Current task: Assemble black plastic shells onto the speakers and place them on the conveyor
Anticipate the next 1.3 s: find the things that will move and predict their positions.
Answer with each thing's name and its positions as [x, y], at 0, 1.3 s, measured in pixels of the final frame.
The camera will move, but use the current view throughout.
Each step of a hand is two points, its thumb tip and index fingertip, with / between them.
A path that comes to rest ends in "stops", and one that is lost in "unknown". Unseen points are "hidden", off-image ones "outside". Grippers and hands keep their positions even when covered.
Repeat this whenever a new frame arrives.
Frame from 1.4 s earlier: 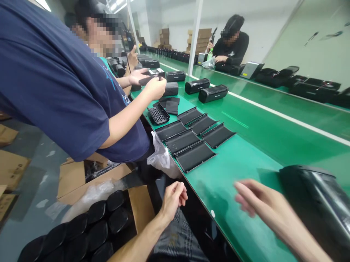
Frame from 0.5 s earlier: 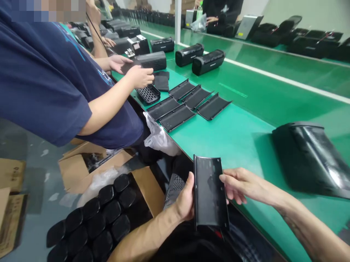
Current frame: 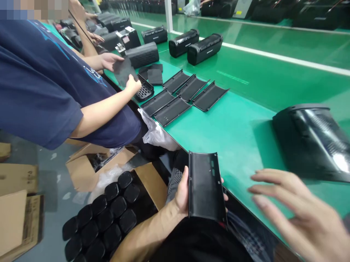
left hand: [185, 164]/[223, 182] [193, 167]/[222, 181]
right hand: [260, 198]/[253, 195] [215, 208]/[202, 201]

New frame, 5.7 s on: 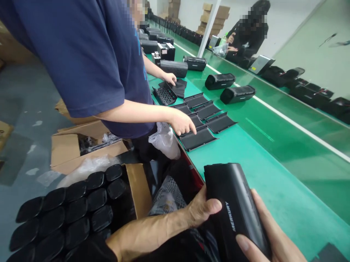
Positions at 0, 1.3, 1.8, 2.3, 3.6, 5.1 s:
black curved plastic shell: hidden [277, 234] outside outside outside outside
black speaker body: [235, 210] [292, 225] outside outside [344, 251] [349, 245]
left hand: [223, 204]/[234, 180] [235, 189]/[229, 161] [253, 171]/[235, 164] [247, 170]/[233, 171] [244, 211]/[237, 165] [247, 181]/[233, 165]

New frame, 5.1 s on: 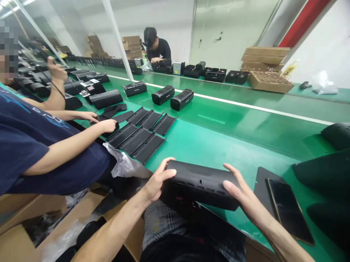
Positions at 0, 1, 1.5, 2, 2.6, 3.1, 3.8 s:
black curved plastic shell: [198, 196] [190, 194] [197, 158] [239, 107] [212, 113] stops
black speaker body: [200, 186] [193, 188] [197, 157] [234, 115] [218, 119] stops
black curved plastic shell: [164, 124] [164, 124] [164, 124] [164, 124] [166, 125] [186, 187] [183, 193]
left hand: [176, 171]/[175, 160] [178, 163]/[177, 161] [178, 145]/[182, 149] [177, 163]/[177, 158] [175, 167]/[175, 163] [171, 162]/[179, 166] [167, 181]/[172, 173]
right hand: [225, 179]/[222, 165] [228, 175]/[224, 167] [222, 167]/[219, 143] [239, 111]/[246, 110] [166, 124]/[169, 125] [187, 174]/[193, 178] [201, 186]/[199, 189]

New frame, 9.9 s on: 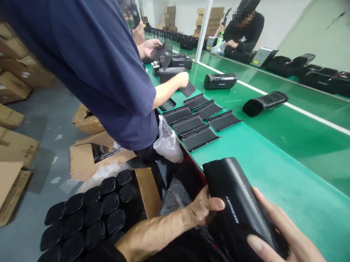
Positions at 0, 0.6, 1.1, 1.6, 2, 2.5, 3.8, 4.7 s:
black curved plastic shell: hidden [237, 230] [230, 245] [199, 261] outside outside [200, 244] [198, 235]
black speaker body: [241, 211] [255, 213] [241, 225] [204, 244] [203, 250] [203, 252] [201, 237] [198, 234]
left hand: [224, 203]/[236, 187] [217, 186]/[220, 165] [202, 204]/[206, 167] [178, 232]/[182, 201] [175, 236]/[180, 202] [176, 234]/[180, 204] [189, 213]/[186, 211] [184, 204]/[179, 213]

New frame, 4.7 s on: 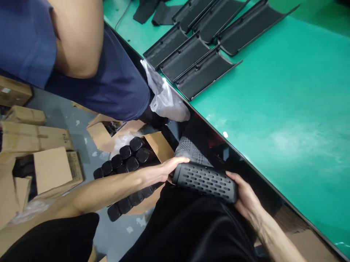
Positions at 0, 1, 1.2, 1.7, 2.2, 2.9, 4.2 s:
black curved plastic shell: [206, 183] [201, 188] [214, 192] [220, 223] [218, 219] [210, 189] [236, 228]
black speaker body: [206, 182] [210, 173] [209, 181] [231, 208] [225, 203] [211, 186] [240, 217]
left hand: [188, 160]/[185, 168] [191, 203]/[203, 151] [182, 194]/[199, 151] [192, 207]/[198, 163] [195, 197]/[196, 164] [194, 167]/[190, 165] [185, 209]/[189, 146]
right hand: [224, 173]/[225, 175] [272, 209]/[257, 149] [251, 226]/[229, 164] [250, 237]/[258, 193] [253, 224]/[262, 193] [238, 184]/[232, 173] [319, 253]/[315, 194]

